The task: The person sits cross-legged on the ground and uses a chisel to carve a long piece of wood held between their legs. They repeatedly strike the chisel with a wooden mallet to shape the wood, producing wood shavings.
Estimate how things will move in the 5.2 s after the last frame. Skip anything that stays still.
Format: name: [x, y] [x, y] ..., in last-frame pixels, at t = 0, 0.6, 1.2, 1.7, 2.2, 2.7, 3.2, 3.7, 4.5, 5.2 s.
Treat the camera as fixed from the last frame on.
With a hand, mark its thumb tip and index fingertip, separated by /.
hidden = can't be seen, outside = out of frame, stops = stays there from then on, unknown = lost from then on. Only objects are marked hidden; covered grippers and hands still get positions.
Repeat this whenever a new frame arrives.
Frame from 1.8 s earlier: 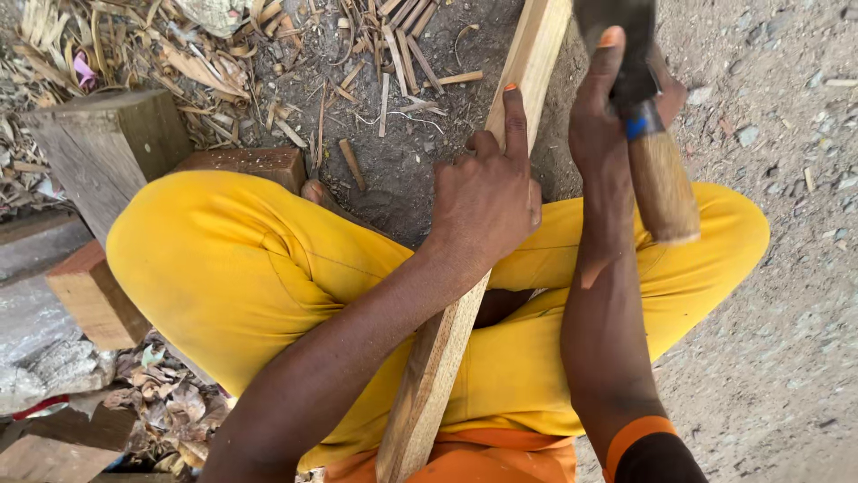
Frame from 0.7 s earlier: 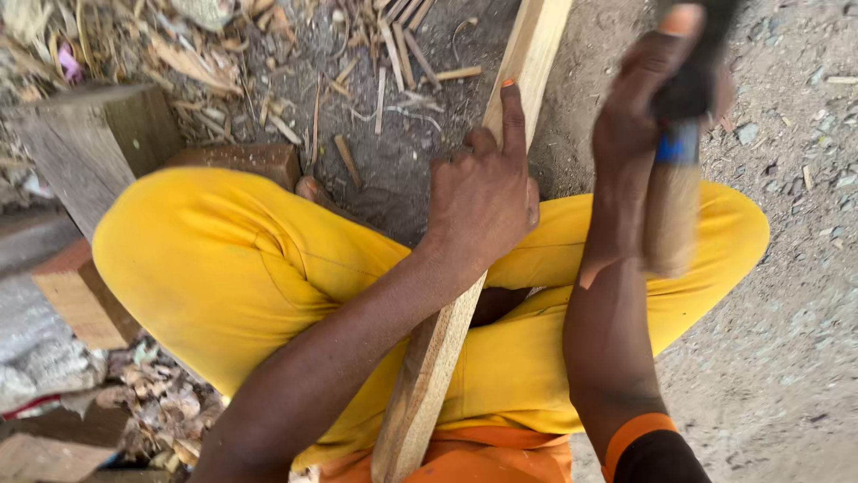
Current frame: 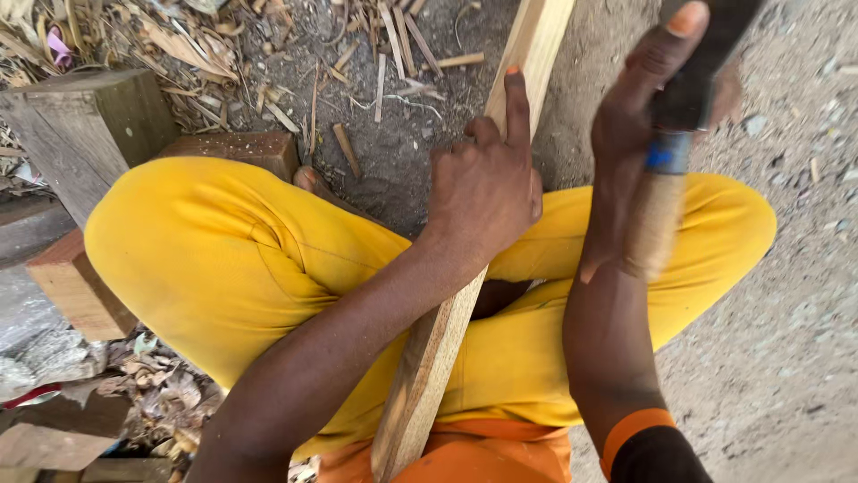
long pale wooden stick: [472, 239] [474, 237] [473, 238] [474, 237] [471, 237] [475, 238] [471, 235] [437, 254] [400, 306] [404, 345]
wide chisel with wooden handle: [666, 153] [672, 132] [673, 116] [664, 134] [646, 102] [671, 124] [652, 146] [643, 194] [611, 250] [612, 284]
left hand: [531, 177]/[503, 79] [531, 172]/[507, 73] [530, 168]/[504, 76] [529, 168]/[506, 76] [529, 168]/[503, 76] [531, 169]/[508, 78] [521, 175]/[491, 70] [467, 194]/[426, 121] [439, 233]/[398, 156] [439, 292]/[389, 205]
right hand: [678, 23]/[664, 55] [675, 12]/[646, 25] [665, 18]/[644, 32] [664, 24]/[660, 29] [619, 6]/[612, 39] [655, 13]/[641, 20] [629, 63]/[661, 22] [609, 139]/[631, 106] [572, 194]/[597, 155] [566, 229]/[593, 182]

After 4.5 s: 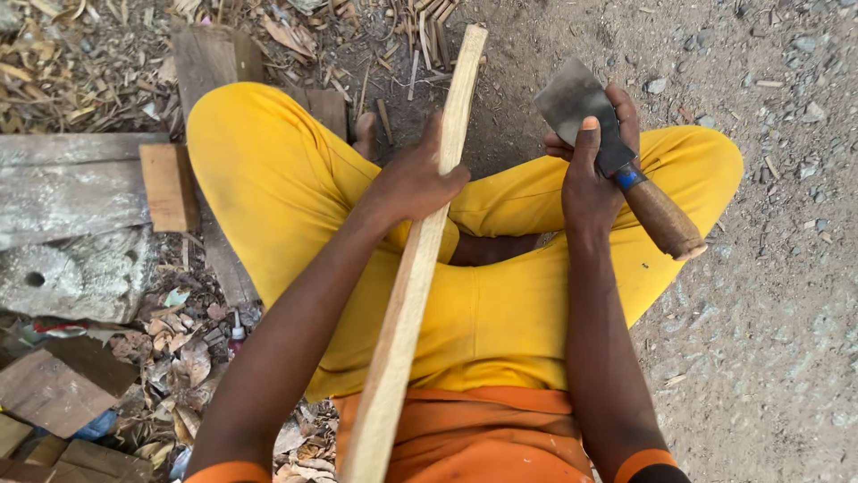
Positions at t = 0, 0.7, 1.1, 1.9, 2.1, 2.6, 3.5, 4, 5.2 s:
long pale wooden stick: [422, 246] [427, 264] [418, 244] [419, 221] [419, 222] [412, 212] [398, 212] stops
wide chisel with wooden handle: [627, 177] [629, 195] [625, 199] [606, 191] [591, 113] outside outside [498, 32] [458, 24]
left hand: [464, 170]/[430, 102] [464, 207]/[423, 120] [453, 158]/[399, 69] [437, 130]/[372, 53] [436, 133]/[368, 53] [435, 133]/[364, 53] [419, 126]/[351, 56] stops
right hand: [590, 119]/[612, 88] [585, 136]/[609, 96] [582, 141]/[604, 102] [553, 120]/[580, 76] [514, 59]/[558, 1] outside outside outside outside

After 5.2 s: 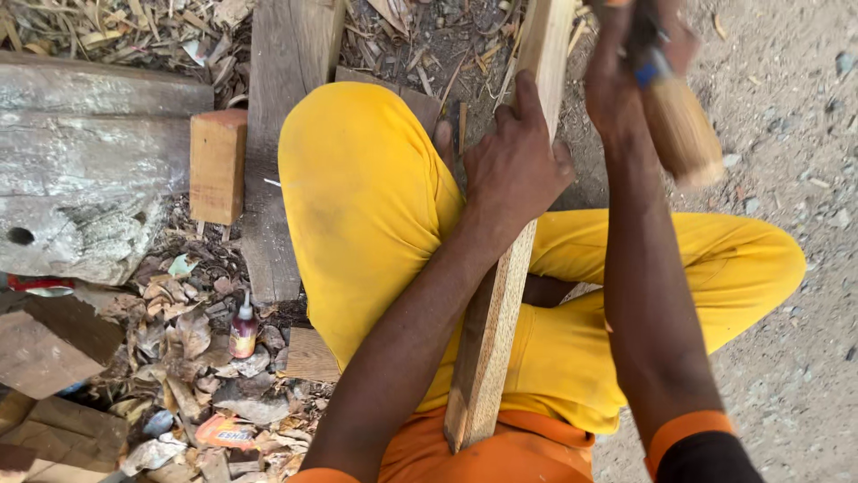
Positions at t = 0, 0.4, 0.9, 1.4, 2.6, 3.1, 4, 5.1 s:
wide chisel with wooden handle: [650, 70] [645, 101] [642, 58] [669, 96] [630, 61] [665, 92] [662, 87] [676, 75]
right hand: [616, 0]/[614, 8] outside/[657, 7] [619, 10]/[631, 11] [650, 9]/[643, 14] [603, 15]/[612, 28] [657, 24]/[681, 21] [632, 10]/[633, 15] [659, 9]/[689, 6]

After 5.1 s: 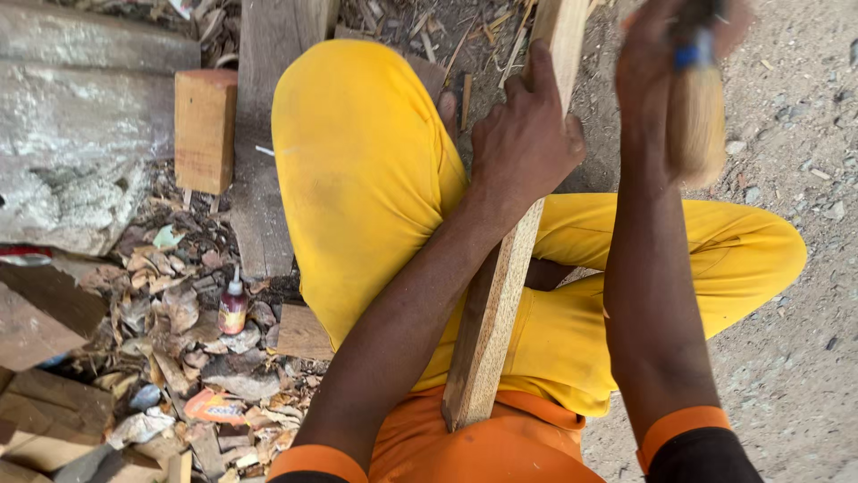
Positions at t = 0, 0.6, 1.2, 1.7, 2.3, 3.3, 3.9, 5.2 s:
wide chisel with wooden handle: [693, 55] [708, 31] [691, 51] [713, 63] [667, 31] [668, 68] [653, 58] [663, 61]
right hand: outside outside outside outside outside outside outside outside/[676, 5]

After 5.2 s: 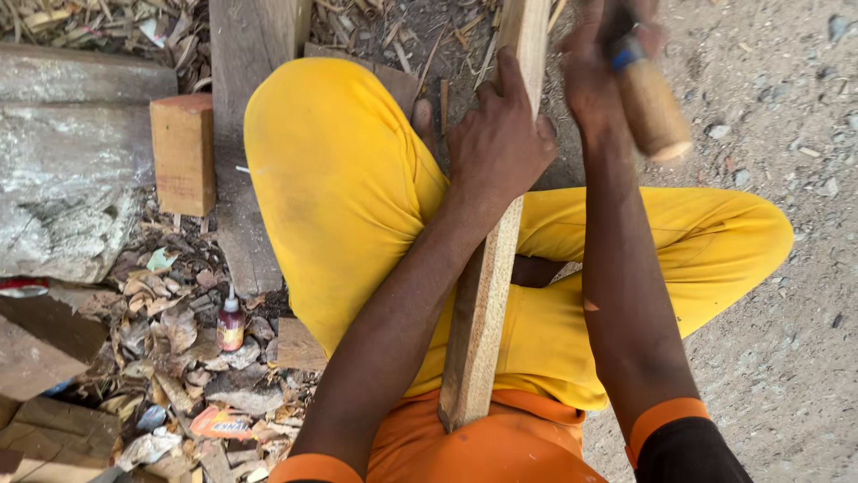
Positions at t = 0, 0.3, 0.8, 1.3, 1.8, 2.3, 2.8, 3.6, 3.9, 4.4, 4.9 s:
wide chisel with wooden handle: [625, 56] [631, 76] [638, 84] [626, 58] [645, 98] [621, 63] [624, 105] [625, 73] [627, 69] [653, 105] [625, 71]
right hand: outside outside outside outside [615, 12]/outside [570, 19]/outside [628, 33]/[646, 15] [604, 30]/outside [593, 18]/outside [642, 32]/[677, 1] [594, 12]/outside

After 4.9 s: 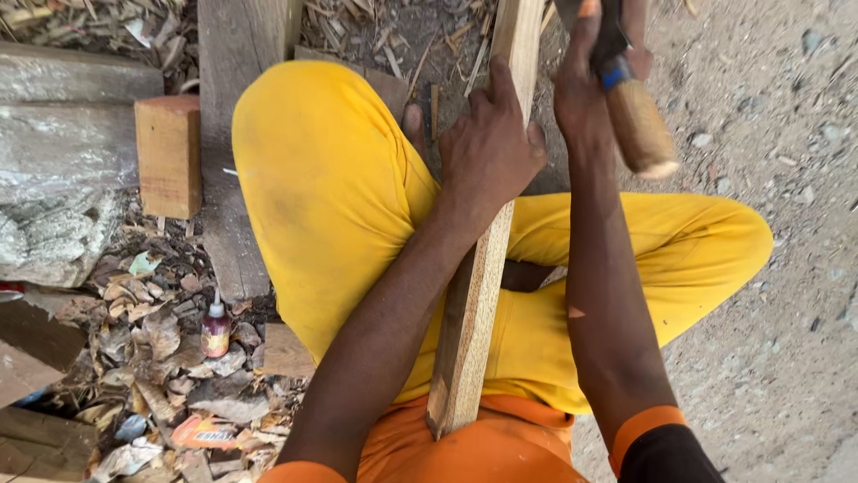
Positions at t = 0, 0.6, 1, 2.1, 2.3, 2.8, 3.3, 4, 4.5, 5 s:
wide chisel with wooden handle: [614, 74] [616, 86] [614, 99] [619, 124] [617, 91] [625, 117] [621, 102] [617, 118] [607, 91] [641, 125]
right hand: [584, 14]/outside [613, 19]/outside [591, 20]/outside [622, 35]/[676, 1] [587, 19]/outside [622, 18]/outside [610, 19]/outside [613, 34]/[662, 0] [585, 14]/outside [648, 39]/[697, 13]

